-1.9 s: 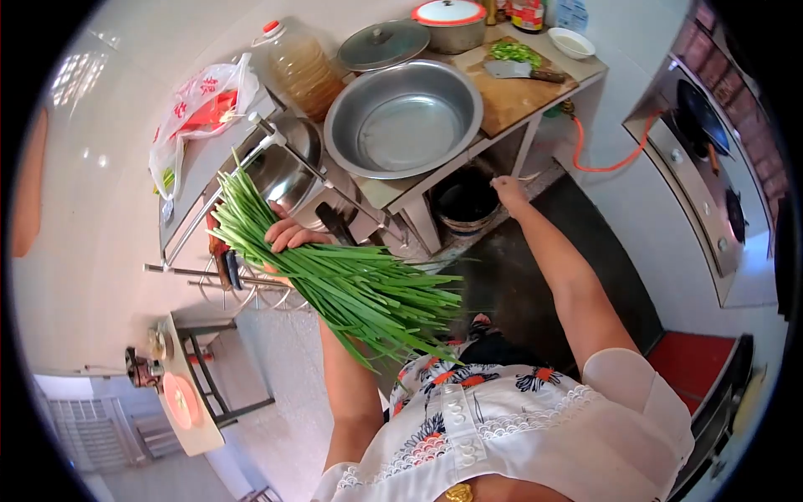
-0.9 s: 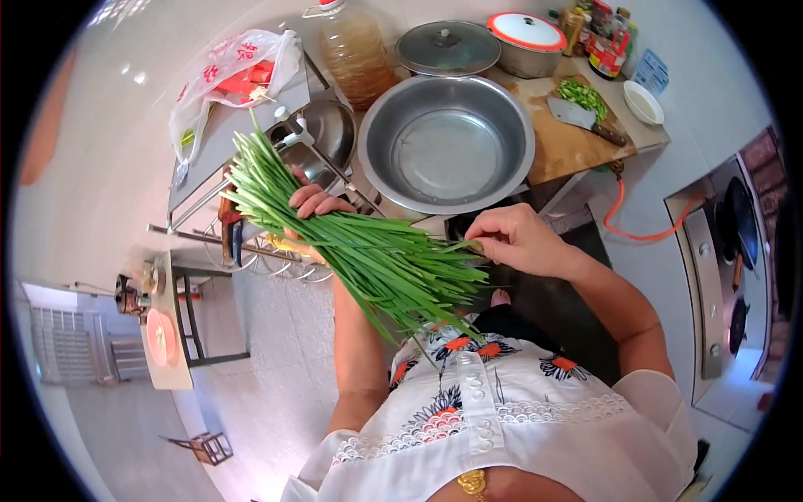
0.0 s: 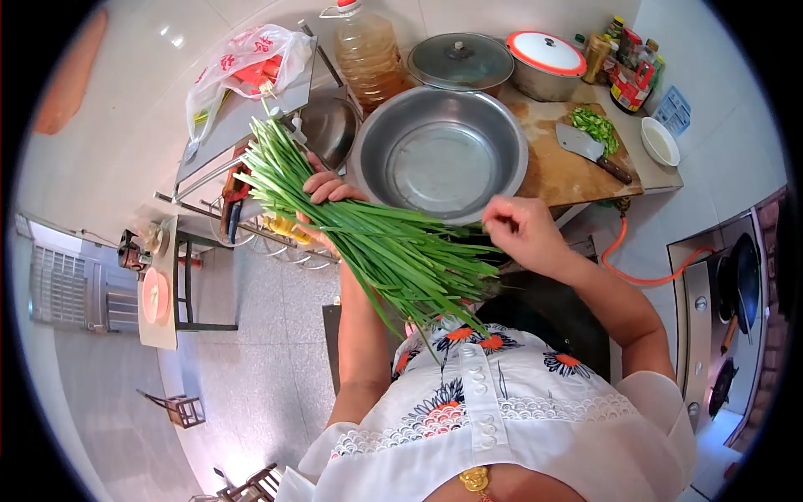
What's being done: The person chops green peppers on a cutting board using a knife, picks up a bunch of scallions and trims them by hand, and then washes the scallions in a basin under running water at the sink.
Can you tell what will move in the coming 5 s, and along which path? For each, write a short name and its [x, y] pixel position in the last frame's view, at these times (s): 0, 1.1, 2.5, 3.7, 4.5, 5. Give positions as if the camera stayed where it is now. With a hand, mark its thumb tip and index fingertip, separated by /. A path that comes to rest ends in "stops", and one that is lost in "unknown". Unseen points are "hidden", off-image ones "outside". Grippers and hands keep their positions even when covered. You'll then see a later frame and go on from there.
bunch of green scallions: [364, 236] [387, 227] [451, 151] [531, 201] [674, 436] outside
large stainless steel basin: [439, 156] [439, 156] [441, 156] [516, 207] [677, 436] outside
left hand: [299, 217]/[309, 156] [340, 213]/[343, 156] [434, 148]/[436, 155] [434, 261]/[430, 247] [667, 413]/[668, 399] [668, 485]/[667, 481]
right hand: [490, 229]/[488, 228] [525, 191]/[526, 204] [555, 248]/[553, 247] [548, 302]/[549, 286] [644, 483]/[644, 474] outside

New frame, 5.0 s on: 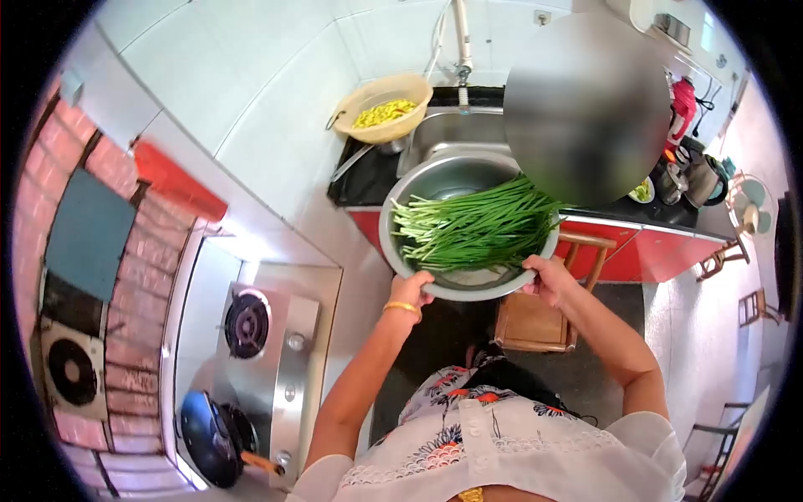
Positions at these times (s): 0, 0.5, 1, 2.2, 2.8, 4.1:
bunch of green scallions: [474, 226] [498, 161] [487, 143] [477, 143] [478, 150] [475, 159]
large stainless steel basin: [469, 226] [496, 151] [480, 135] [473, 146] stops
left hand: [432, 272]/[427, 273] [465, 175]/[464, 179] [453, 155]/[450, 157] [444, 163]/[437, 169] [469, 146]/[463, 159] [457, 151]/[444, 162]
right hand: [524, 261]/[521, 261] [537, 166]/[538, 170] [511, 155]/[515, 160] [464, 78]/[465, 73] [471, 153]/[487, 151] [481, 139]/[498, 131]

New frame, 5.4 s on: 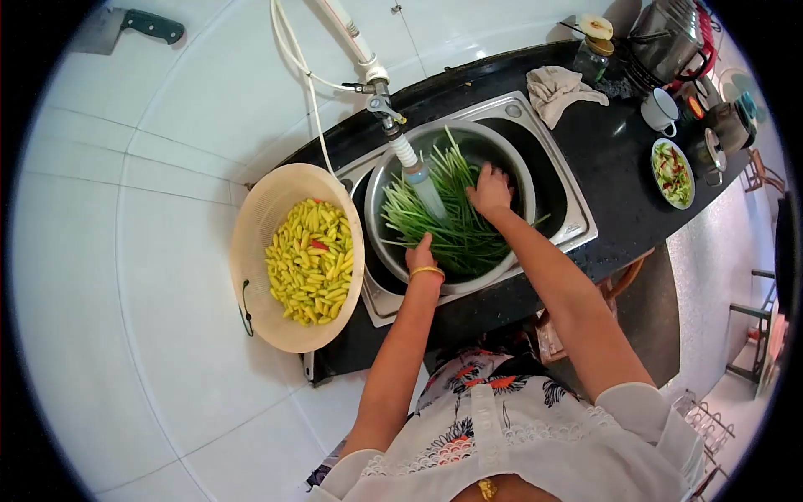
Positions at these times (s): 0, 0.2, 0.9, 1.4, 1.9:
bunch of green scallions: [452, 220] [446, 227] [450, 230] [452, 239] [455, 229]
right hand: [462, 188]/[485, 165] [431, 205]/[455, 173] [437, 193]/[448, 158] [426, 202]/[436, 196] [444, 125]/[439, 107]

